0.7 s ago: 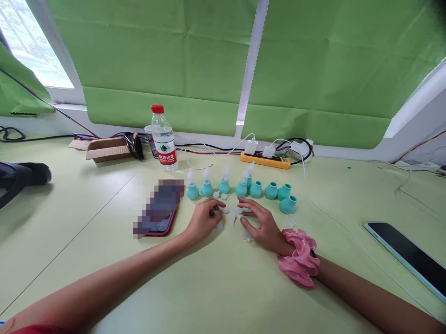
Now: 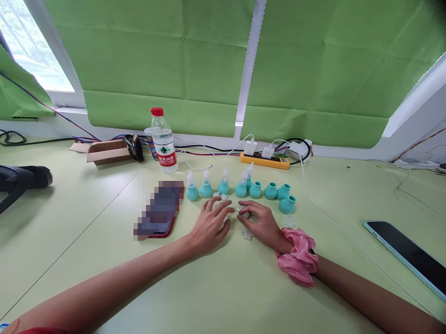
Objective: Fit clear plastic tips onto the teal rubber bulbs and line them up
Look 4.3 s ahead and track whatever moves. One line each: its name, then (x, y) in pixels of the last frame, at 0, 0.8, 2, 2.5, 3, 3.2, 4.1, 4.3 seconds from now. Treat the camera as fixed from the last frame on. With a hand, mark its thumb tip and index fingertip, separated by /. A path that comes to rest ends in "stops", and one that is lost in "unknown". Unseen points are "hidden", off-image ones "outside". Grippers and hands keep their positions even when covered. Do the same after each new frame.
clear plastic connector: (247, 235) (234, 236) (235, 225) stops
left hand: (228, 222)/(236, 215) (219, 219)/(224, 218) (230, 218)/(231, 220) (226, 222)/(233, 222) (226, 223)/(233, 224) (226, 223)/(232, 224) (227, 228)/(232, 228) (226, 227)/(232, 222)
right hand: (241, 216)/(238, 214) (235, 240)/(227, 236) (234, 230)/(232, 221) (234, 229)/(233, 223) (233, 227)/(232, 223) (234, 228)/(232, 225) (233, 228)/(231, 224) (234, 227)/(232, 219)

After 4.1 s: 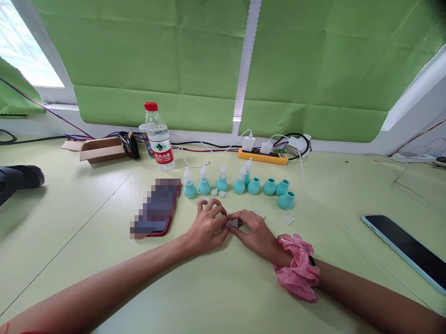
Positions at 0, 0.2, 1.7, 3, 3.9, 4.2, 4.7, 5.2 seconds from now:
teal rubber bulb: (254, 186) (254, 186) (253, 203) (249, 221) (245, 226) stops
clear plastic connector: (233, 223) (233, 223) (228, 209) (234, 221) (236, 218) (239, 215) (237, 217) (234, 218)
clear plastic nozzle tip: hidden hidden hidden hidden hidden hidden (209, 197) (223, 205)
left hand: (225, 226)/(230, 226) (224, 224)/(230, 220) (224, 216)/(228, 203) (228, 229)/(238, 222) (221, 217)/(226, 204) (208, 196)/(211, 192) (210, 202)/(212, 196) (227, 203)/(228, 205)
right hand: (231, 226)/(229, 222) (232, 225)/(230, 216) (249, 196)/(247, 190) (241, 225)/(241, 227) (230, 232)/(235, 233) (232, 227)/(233, 229) (233, 224)/(233, 228) (230, 228)/(234, 232)

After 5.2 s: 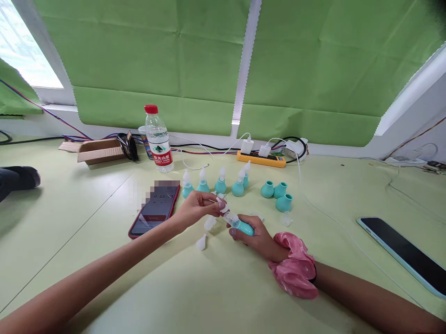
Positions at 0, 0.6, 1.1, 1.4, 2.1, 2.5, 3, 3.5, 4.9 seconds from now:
teal rubber bulb: (244, 228) (244, 226) (244, 227) (245, 231) (242, 226) (246, 230) (249, 236) (249, 239) (254, 192)
clear plastic connector: (233, 221) (233, 218) (233, 220) (234, 219) (231, 219) (233, 216) (231, 217) (232, 218) (257, 184)
clear plastic nozzle tip: (222, 207) (223, 209) (224, 214) (225, 212) (223, 211) (225, 211) (224, 210) (225, 213) (260, 178)
left hand: (226, 205)/(228, 207) (229, 207)/(226, 212) (228, 213)/(226, 214) (228, 214)/(229, 213) (228, 208)/(220, 216) (227, 208)/(223, 214) (227, 206)/(222, 213) (228, 211)/(222, 217) (221, 224)/(227, 215)
right hand: (229, 230)/(233, 234) (229, 228)/(237, 236) (228, 231)/(237, 237) (231, 227)/(235, 234) (226, 229)/(237, 237) (231, 223)/(233, 232) (235, 216)/(233, 233) (234, 221)/(232, 238) (264, 183)/(269, 171)

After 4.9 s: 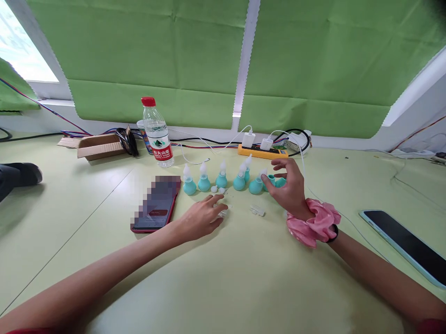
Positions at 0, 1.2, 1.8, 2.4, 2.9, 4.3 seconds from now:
clear plastic connector: (258, 211) (234, 208) (238, 207) (235, 214) stops
left hand: (221, 218)/(227, 210) (225, 215)/(230, 216) (227, 215)/(229, 211) (226, 211)/(230, 211) (229, 213)/(235, 211) (228, 219)/(234, 217)
right hand: (265, 177)/(271, 165) (236, 205)/(230, 203) (235, 211)/(234, 205) (235, 218)/(231, 214) stops

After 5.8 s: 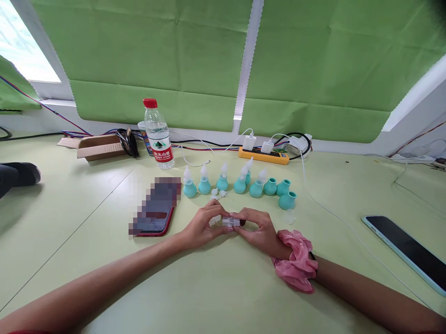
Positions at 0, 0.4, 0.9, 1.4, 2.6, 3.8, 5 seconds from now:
teal rubber bulb: (287, 200) (287, 200) (286, 202) (264, 206) (249, 221) (252, 214) (251, 212)
clear plastic connector: (231, 223) (228, 215) (231, 222) (231, 220) (232, 217) (237, 214) (237, 206)
left hand: (234, 230)/(234, 221) (230, 222)/(227, 214) (231, 231)/(228, 221) (228, 225)/(231, 218) (234, 221)/(236, 216) (231, 218)/(237, 198) (203, 205)/(211, 202)
right hand: (235, 225)/(228, 217) (247, 209)/(246, 204) (281, 196)/(297, 193) (264, 213)/(260, 202) (245, 219)/(242, 218) (238, 222)/(238, 213) (239, 214)/(241, 215)

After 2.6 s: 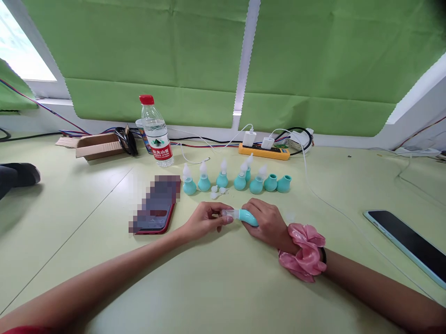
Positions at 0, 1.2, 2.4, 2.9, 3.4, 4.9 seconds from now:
teal rubber bulb: (249, 218) (252, 212) (251, 209) (251, 214) (252, 215) (261, 233)
clear plastic connector: (231, 214) (236, 211) (237, 204) (236, 208) (237, 209) (242, 223)
clear plastic nozzle tip: hidden hidden (209, 199) (219, 196) (225, 205) (231, 216)
left hand: (234, 218)/(236, 214) (230, 216)/(236, 195) (202, 203)/(211, 200) (223, 201)/(220, 187) (228, 208)/(224, 203) (237, 219)/(233, 214)
right hand: (245, 216)/(242, 215) (238, 219)/(238, 210) (239, 211)/(241, 212) (237, 217)/(239, 215) (239, 217)/(240, 215) (244, 232)/(249, 238)

